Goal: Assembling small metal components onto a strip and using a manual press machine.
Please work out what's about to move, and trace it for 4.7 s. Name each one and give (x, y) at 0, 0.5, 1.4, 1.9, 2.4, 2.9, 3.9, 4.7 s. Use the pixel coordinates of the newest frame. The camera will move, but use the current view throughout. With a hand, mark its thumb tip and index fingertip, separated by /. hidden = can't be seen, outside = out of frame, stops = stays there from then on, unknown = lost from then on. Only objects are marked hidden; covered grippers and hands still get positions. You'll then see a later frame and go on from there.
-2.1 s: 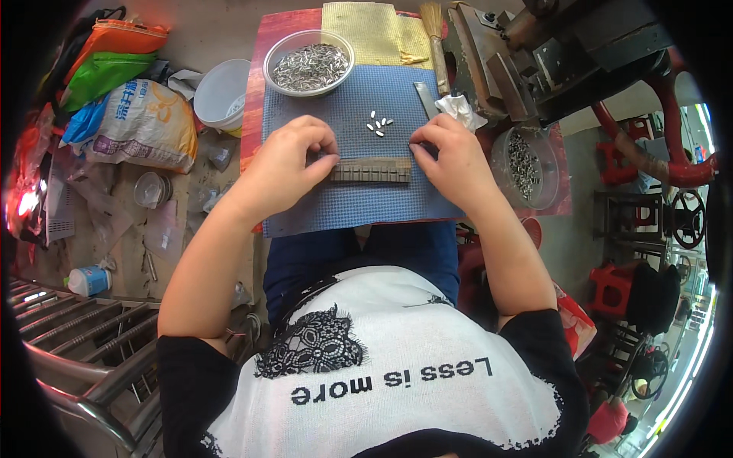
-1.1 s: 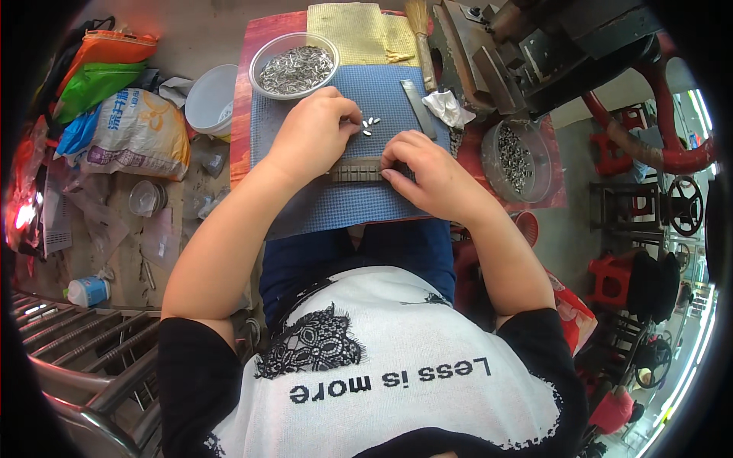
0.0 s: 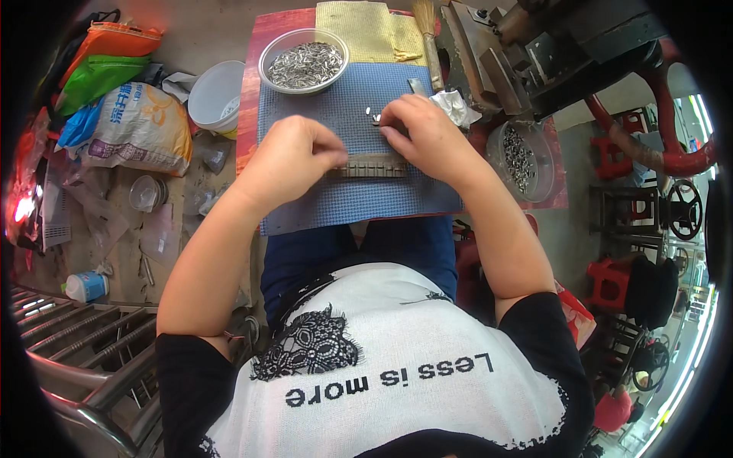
left hand: (341, 157)/(340, 152) (364, 111)/(360, 104) (345, 168)/(347, 158) (367, 124)/(364, 116) (356, 168)/(352, 159) (330, 176)/(330, 154) (303, 74)/(304, 64) (309, 70)/(314, 63)
right hand: (386, 132)/(387, 123) (405, 136)/(408, 127) (390, 116)/(391, 108) (400, 138)/(401, 131) (379, 173)/(378, 164) (392, 180)/(389, 157) (363, 114)/(361, 92) (303, 59)/(318, 61)

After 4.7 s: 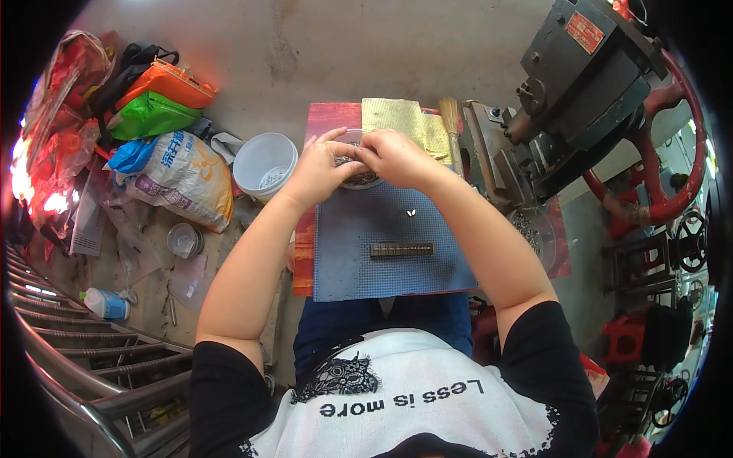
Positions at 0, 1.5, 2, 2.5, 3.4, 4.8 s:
slotted dark metal jig bar: (401, 250) (401, 250) (401, 250) (401, 250) (382, 247) (397, 247)
left hand: (360, 166)/(363, 159) (360, 156)/(349, 149) (361, 155)/(348, 148) (357, 219)/(351, 205) (381, 254)/(368, 245) (378, 256)/(366, 247)
right hand: (355, 156)/(366, 158) (353, 138)/(359, 143) (353, 138)/(359, 144) (375, 225)/(382, 224) (387, 240)/(390, 237) (415, 241)/(417, 237)

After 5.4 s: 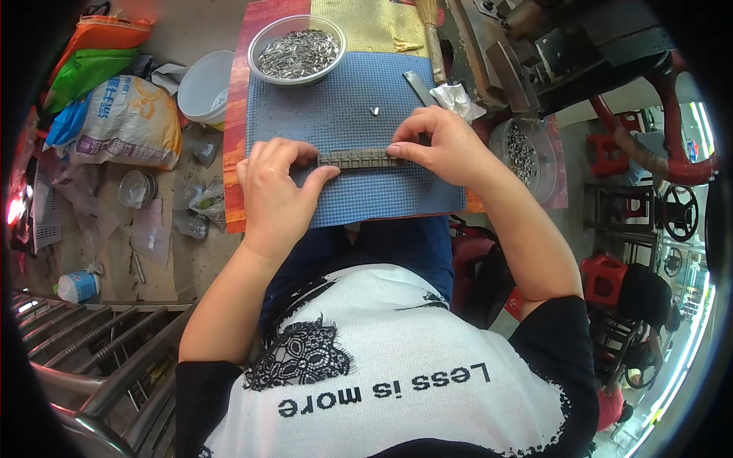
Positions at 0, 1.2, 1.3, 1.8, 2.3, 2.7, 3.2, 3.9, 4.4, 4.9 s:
slotted dark metal jig bar: (357, 159) (362, 161) (362, 162) (346, 164) (358, 173) (507, 81) (494, 79) (493, 78) (482, 56) (485, 71)
flat steel strip: (419, 90) (413, 100) (390, 116) (345, 159) (357, 167) (522, 77) (509, 76) (506, 75) (490, 54) (492, 69)
red press handwheel: (662, 114) (662, 114) (662, 114) (662, 114) (662, 114) (662, 114) (662, 114) (673, 103) stops
left hand: (331, 171)/(314, 161) (330, 165)/(316, 156) (321, 158)/(313, 153) (323, 157)/(321, 155) (333, 177)/(324, 160) (493, 128)/(465, 23) (510, 120)/(490, 24) (513, 122)/(483, 15) (510, 85)/outside (509, 106)/(470, 4)
right hand: (392, 153)/(400, 149) (420, 113)/(425, 100) (406, 129)/(407, 112) (374, 168)/(367, 150) (385, 181)/(384, 164) (519, 94)/(530, 89) (531, 79)/(528, 77) (655, 140)/(675, 166) unknown

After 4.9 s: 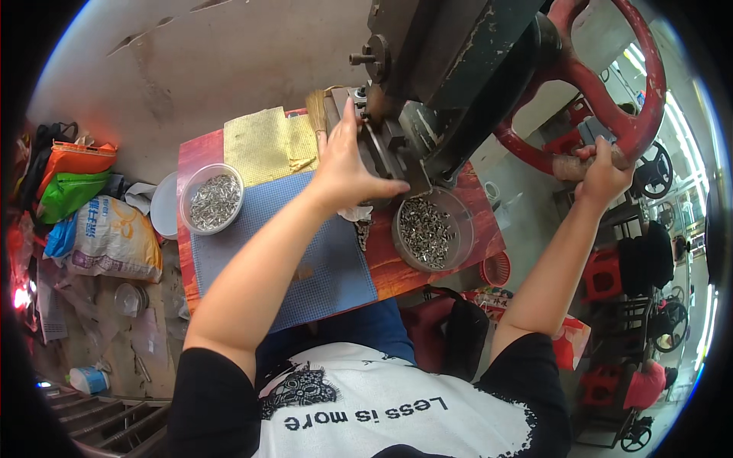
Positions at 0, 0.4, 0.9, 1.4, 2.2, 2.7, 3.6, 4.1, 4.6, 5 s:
slotted dark metal jig bar: (380, 155) (385, 162) (450, 207) (441, 197) (322, 264) (276, 280) stops
flat steel strip: (383, 152) (387, 159) (449, 203) (398, 200) (308, 197) stops
red press handwheel: (582, 87) (583, 82) (573, 106) stops
green plastic scoop: (174, 330) (174, 330) (174, 330) (174, 330) (174, 330) (174, 330) (194, 310) (203, 311) (212, 311) (218, 312)
left hand: (401, 186)/(341, 99) (405, 204)/(342, 114) (440, 246)/(449, 142) (343, 235)/(306, 154) (236, 246)/(227, 225) (258, 291)/(247, 275) (201, 314)/(201, 311) (202, 316)/(207, 317) (213, 308)/(216, 309) (217, 307)/(219, 306)
right hand: (599, 135)/(610, 132) (581, 139)/(598, 139) (462, 198)/(442, 201) (443, 208)/(452, 200) (327, 277)/(322, 257) (287, 234)/(283, 228) (336, 204)/(343, 209) (349, 203)/(357, 213) stops

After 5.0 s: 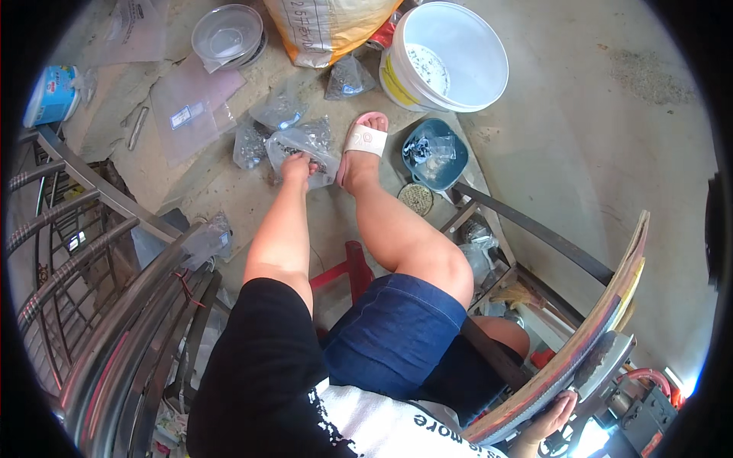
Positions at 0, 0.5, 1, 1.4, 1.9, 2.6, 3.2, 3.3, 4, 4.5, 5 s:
green plastic scoop: (305, 160) (303, 169) (305, 179) (460, 364) (563, 404) (564, 404) (590, 423) (608, 421) hidden hidden hidden
heap of small silver metal pieces: hidden (303, 167) (307, 174) (476, 376) (564, 388) (563, 396) (557, 399) stops
left hand: (309, 153)/(310, 153) (299, 177)/(303, 178) (297, 194)/(303, 193) (434, 423)/(429, 404) (571, 403)/(555, 393) (562, 408)/(563, 404) (566, 446)/(568, 449) (579, 457)/(581, 455) (295, 157)/(293, 155) (297, 149)/(294, 149) (306, 147)/(304, 152)
right hand: (567, 400)/(560, 396) (569, 395)/(560, 394) (569, 389)/(558, 385) (569, 378)/(564, 372) (538, 391)/(570, 365) (545, 377)/(570, 357) (554, 378)/(564, 369) (553, 382)/(562, 374) (552, 406)/(562, 393) (554, 421)/(561, 401) (558, 420)/(563, 399)

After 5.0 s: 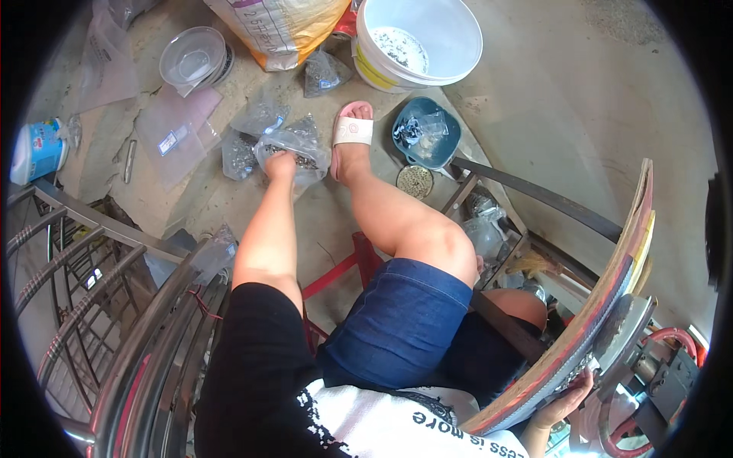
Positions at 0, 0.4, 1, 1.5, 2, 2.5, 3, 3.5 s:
green plastic scoop: hidden (279, 153) (310, 200) (586, 408) (605, 377) (624, 394) (276, 161) (281, 150)
left hand: (294, 148)/(294, 153) (284, 159)/(284, 161) (285, 224)/(289, 226) (596, 418)/(581, 412) (589, 388)/(593, 382) (599, 410)/(600, 419) (272, 159)/(274, 171) (281, 159)/(275, 164)
right hand: (583, 392)/(587, 368) (580, 390)/(583, 367) (576, 377)/(579, 365) (574, 372)/(583, 365) (572, 368)/(585, 357) (569, 366)/(586, 357) (586, 358)/(602, 350) (586, 373)/(592, 361)

